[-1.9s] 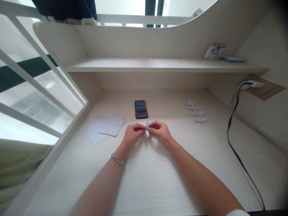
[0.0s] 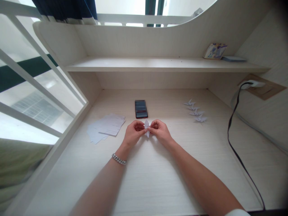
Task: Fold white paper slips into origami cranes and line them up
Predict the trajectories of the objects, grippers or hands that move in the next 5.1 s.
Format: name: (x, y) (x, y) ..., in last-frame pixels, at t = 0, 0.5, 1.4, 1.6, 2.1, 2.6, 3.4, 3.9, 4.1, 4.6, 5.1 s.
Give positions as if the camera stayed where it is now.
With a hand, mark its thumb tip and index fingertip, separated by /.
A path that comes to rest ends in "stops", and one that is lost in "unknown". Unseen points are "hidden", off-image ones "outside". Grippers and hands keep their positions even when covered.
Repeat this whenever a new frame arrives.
partly folded white paper crane: (147, 128) (147, 128) (144, 125) (145, 122) (147, 124) (147, 127) (148, 132) (147, 131) (146, 129) stops
left hand: (147, 130)/(144, 125) (147, 128)/(141, 123) (144, 125)/(138, 123) (146, 126)/(143, 123) (147, 127)/(146, 124) (147, 129)/(146, 126) (145, 131)/(147, 129) (146, 129)/(146, 127) (147, 129)/(145, 126) (146, 128)/(143, 123) (146, 127)/(143, 124)
right hand: (148, 128)/(152, 127) (148, 127)/(151, 124) (148, 127)/(146, 126) (146, 128)/(145, 125) (148, 126)/(146, 126) stops

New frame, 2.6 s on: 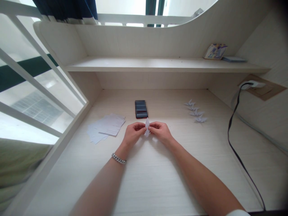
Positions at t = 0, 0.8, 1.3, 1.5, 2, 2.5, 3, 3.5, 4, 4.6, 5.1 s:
left hand: (147, 129)/(147, 126) (146, 131)/(147, 129) (147, 130)/(146, 127) (147, 130)/(145, 126) (146, 128)/(143, 123) (146, 127)/(143, 124) (150, 129)/(149, 125) (148, 127)/(148, 127) (149, 127)/(148, 127) (148, 126)/(148, 125) (147, 122)/(146, 119)
right hand: (149, 128)/(147, 127) (150, 128)/(149, 128) (148, 129)/(147, 127) (148, 129)/(148, 127) (147, 129)/(148, 126) (147, 128)/(148, 126) (151, 124)/(154, 122) (150, 125)/(149, 127) (150, 126)/(150, 127) (150, 125)/(150, 127) (149, 124)/(149, 125)

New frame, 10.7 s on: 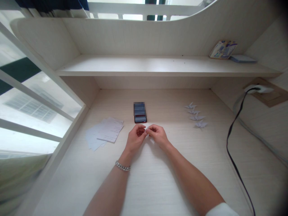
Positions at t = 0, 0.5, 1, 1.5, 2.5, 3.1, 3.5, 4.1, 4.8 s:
left hand: (148, 133)/(145, 128) (146, 131)/(145, 128) (147, 132)/(147, 132) (147, 132)/(147, 133) (147, 132)/(146, 132) (147, 134)/(149, 133) (148, 133)/(149, 134) (149, 134)/(150, 136) (149, 136)/(149, 138)
right hand: (147, 130)/(147, 132) (145, 132)/(146, 133) (146, 133)/(146, 136) (146, 137)/(147, 140) (147, 135)/(146, 136) (149, 133)/(148, 131) (150, 133)/(150, 130) (151, 133)/(151, 129) (151, 134)/(152, 132)

